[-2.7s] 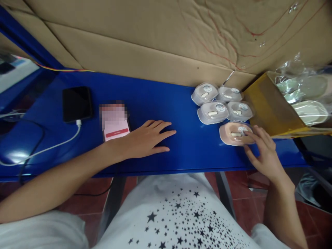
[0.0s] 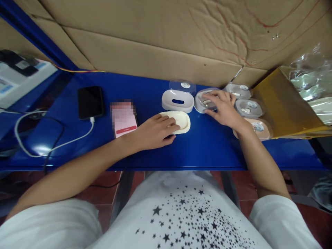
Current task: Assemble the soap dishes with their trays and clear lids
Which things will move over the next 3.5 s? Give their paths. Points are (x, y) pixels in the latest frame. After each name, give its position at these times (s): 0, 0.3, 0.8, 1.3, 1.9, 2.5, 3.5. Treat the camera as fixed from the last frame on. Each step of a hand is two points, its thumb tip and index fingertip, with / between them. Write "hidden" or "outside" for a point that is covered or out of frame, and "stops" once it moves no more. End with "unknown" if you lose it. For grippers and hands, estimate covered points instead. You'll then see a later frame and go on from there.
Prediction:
cream oval soap dish base: (174, 122) (174, 122) (174, 122) (173, 123) (173, 124) (168, 116) (164, 121)
clear oval lid with sticker: (208, 99) (209, 101) (207, 91) stops
white slotted soap tray: (207, 103) (208, 109) (205, 112) (208, 104) (210, 105) (210, 105) (195, 125)
cream oval soap dish base: hidden hidden hidden (207, 129) (202, 133) (186, 130) (194, 138)
left hand: (174, 134)/(178, 130) (176, 134)/(183, 124) (176, 135)/(183, 127) (176, 135)/(183, 129) (172, 134)/(173, 117) (170, 128)/(166, 116) (166, 129)/(171, 115)
right hand: (205, 110)/(202, 95) (207, 105)/(205, 94) (202, 120)/(200, 111) (208, 110)/(203, 104) (200, 144)/(190, 133) (199, 136)/(193, 121) (203, 136)/(192, 128)

